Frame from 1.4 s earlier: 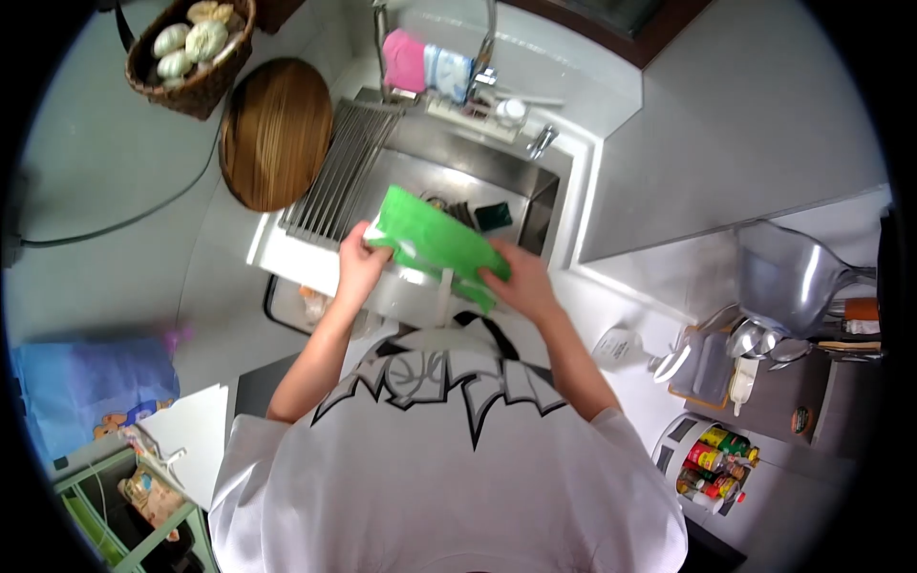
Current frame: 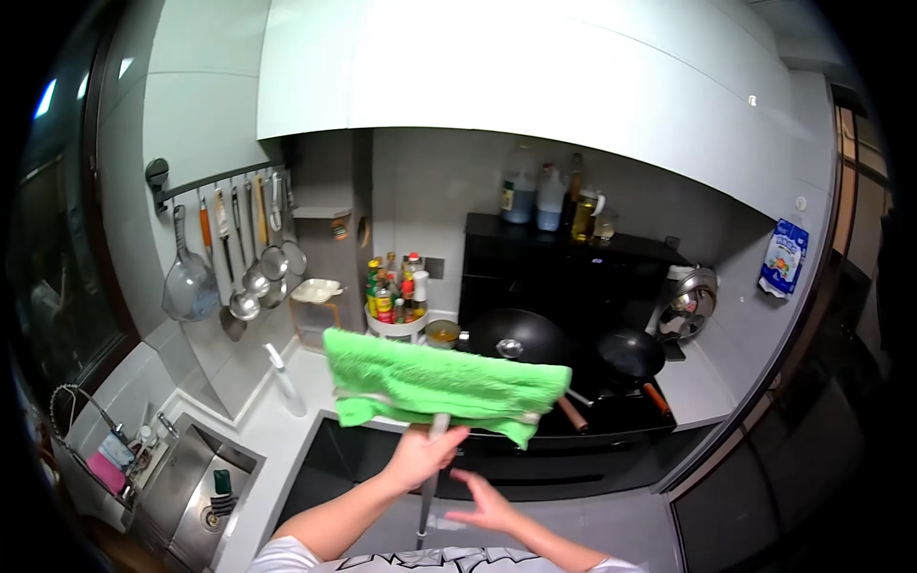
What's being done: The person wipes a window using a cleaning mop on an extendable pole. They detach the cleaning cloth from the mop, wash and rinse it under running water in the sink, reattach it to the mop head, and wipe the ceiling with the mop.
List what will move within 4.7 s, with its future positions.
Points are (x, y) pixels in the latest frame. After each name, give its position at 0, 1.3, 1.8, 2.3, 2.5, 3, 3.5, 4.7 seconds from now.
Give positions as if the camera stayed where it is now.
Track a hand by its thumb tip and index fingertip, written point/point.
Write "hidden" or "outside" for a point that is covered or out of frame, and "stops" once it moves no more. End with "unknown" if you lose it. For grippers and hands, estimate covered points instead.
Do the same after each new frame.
long-handled flat mop with green cloth: (438, 418) (650, 138) (565, 50) (568, 46) (565, 49) (542, 57) (520, 6) outside
left hand: (461, 429)/(450, 443) (698, 188)/(659, 160) (574, 46)/(567, 46) (578, 39)/(573, 38) (575, 43)/(571, 43) (554, 47)/(552, 43) (531, 2)/outside outside
right hand: (447, 512)/(455, 476) (589, 398)/(576, 419) (560, 149)/(544, 190) (572, 128)/(562, 167) (570, 129)/(561, 167) (549, 130)/(538, 166) (524, 100)/(514, 139) (494, 154)/(483, 187)

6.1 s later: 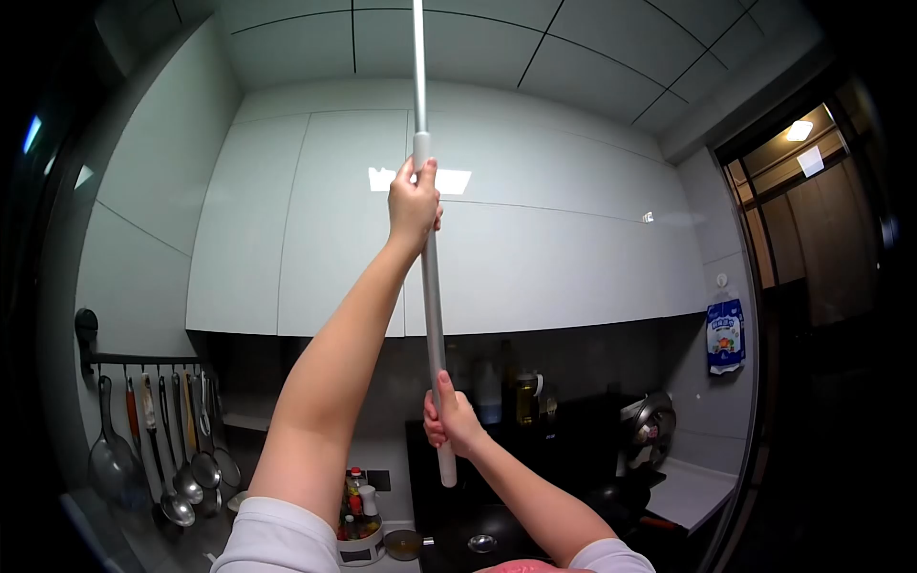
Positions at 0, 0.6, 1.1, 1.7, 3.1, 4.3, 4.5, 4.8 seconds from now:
long-handled flat mop with green cloth: (424, 179) (451, 213) (485, 202) (523, 200) (566, 211) (435, 188) (416, 205) (407, 222)
left hand: (436, 160)/(432, 160) (463, 195)/(458, 195) (497, 191)/(493, 189) (535, 185)/(520, 181) (573, 198)/(560, 195) (446, 164)/(439, 168) (426, 187)/(422, 189) (417, 206)/(415, 207)
right hand: (445, 371)/(437, 417) (471, 369)/(466, 410) (495, 382)/(484, 424) (524, 359)/(513, 402) (566, 361)/(555, 404) (454, 349)/(450, 392) (433, 357)/(430, 399) (421, 362)/(418, 401)

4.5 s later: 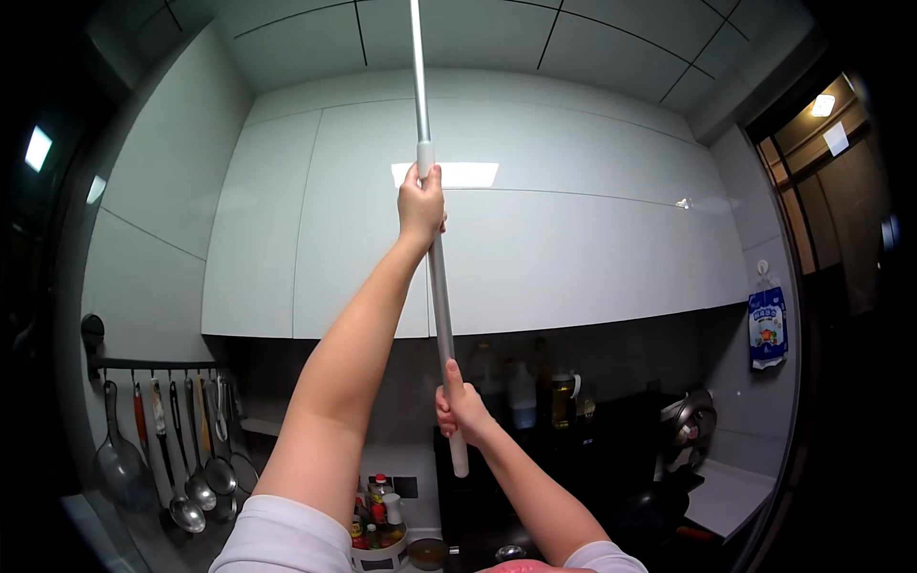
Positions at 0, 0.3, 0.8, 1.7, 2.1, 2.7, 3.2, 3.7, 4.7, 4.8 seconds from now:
long-handled flat mop with green cloth: (428, 186) (421, 208) (414, 228) (405, 231) (402, 244) (281, 166) (291, 207) (295, 253) (176, 228) (173, 228)
left hand: (439, 166)/(436, 170) (431, 189)/(431, 192) (424, 209)/(425, 212) (414, 213)/(408, 223) (412, 224)/(408, 238) (288, 127)/(292, 144) (301, 184)/(303, 198) (309, 225)/(312, 240) (168, 205)/(190, 231) (155, 204)/(183, 236)
right hand: (454, 360)/(452, 408) (442, 366)/(439, 409) (432, 377)/(428, 420) (423, 376)/(421, 421) (423, 394)/(419, 437) (330, 326)/(341, 375) (326, 360)/(332, 405) (316, 405)/(322, 454) (221, 433)/(232, 459) (227, 458)/(239, 478)

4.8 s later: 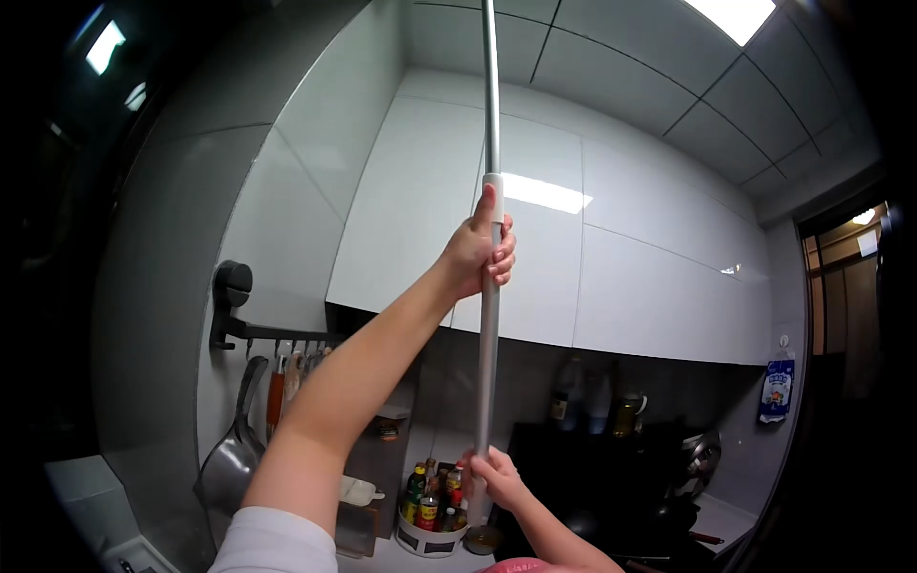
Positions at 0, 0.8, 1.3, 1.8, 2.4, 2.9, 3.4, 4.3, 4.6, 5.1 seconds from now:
long-handled flat mop with green cloth: (493, 215) (515, 178) (490, 175) (479, 192) (473, 223) (466, 237) (478, 240) (609, 199) (589, 218) (559, 252)
left hand: (486, 181)/(504, 228) (498, 132)/(519, 171) (477, 125)/(494, 162) (468, 150)/(483, 184) (463, 186)/(476, 217) (457, 203)/(468, 230) (467, 204)/(479, 230) (602, 148)/(608, 189) (581, 171)/(588, 207) (553, 215)/(559, 243)
right hand: (481, 450)/(467, 469) (497, 383)/(495, 407) (488, 367)/(486, 392) (477, 365)/(478, 393) (473, 370)/(477, 396) (468, 370)/(469, 398) (489, 374)/(490, 404) (587, 383)/(579, 414) (571, 380)/(565, 409) (554, 380)/(551, 405)

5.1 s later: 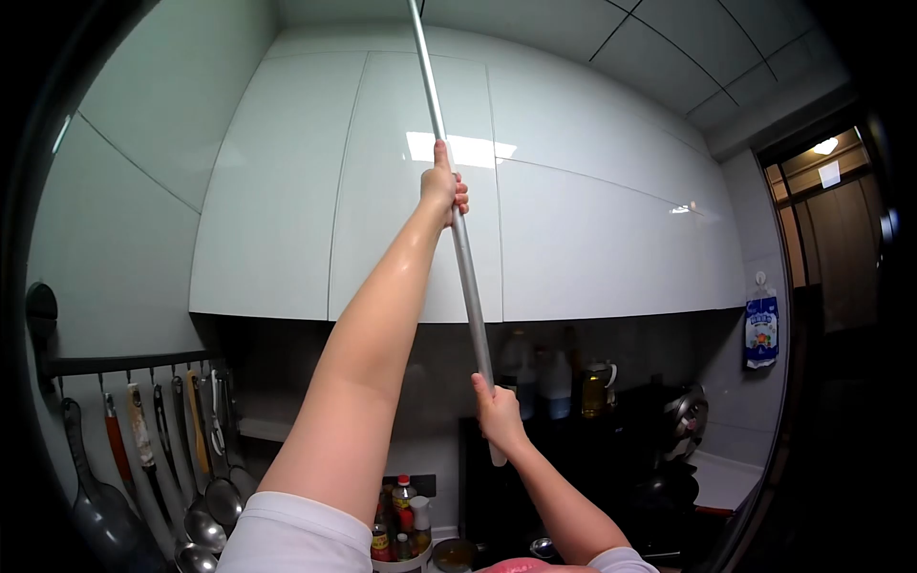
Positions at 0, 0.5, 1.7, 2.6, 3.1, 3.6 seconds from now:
long-handled flat mop with green cloth: (451, 186) (445, 211) (661, 138) (623, 147) (572, 221) (596, 229)
left hand: (436, 138)/(454, 177) (433, 168)/(448, 202) (653, 87)/(650, 133) (613, 96)/(609, 140) (549, 176)/(554, 209) (579, 184)/(583, 219)
right hand: (478, 376)/(484, 410) (474, 382)/(479, 417) (658, 361)/(644, 398) (631, 348)/(621, 385) (605, 365)/(606, 398) (621, 383)/(616, 413)

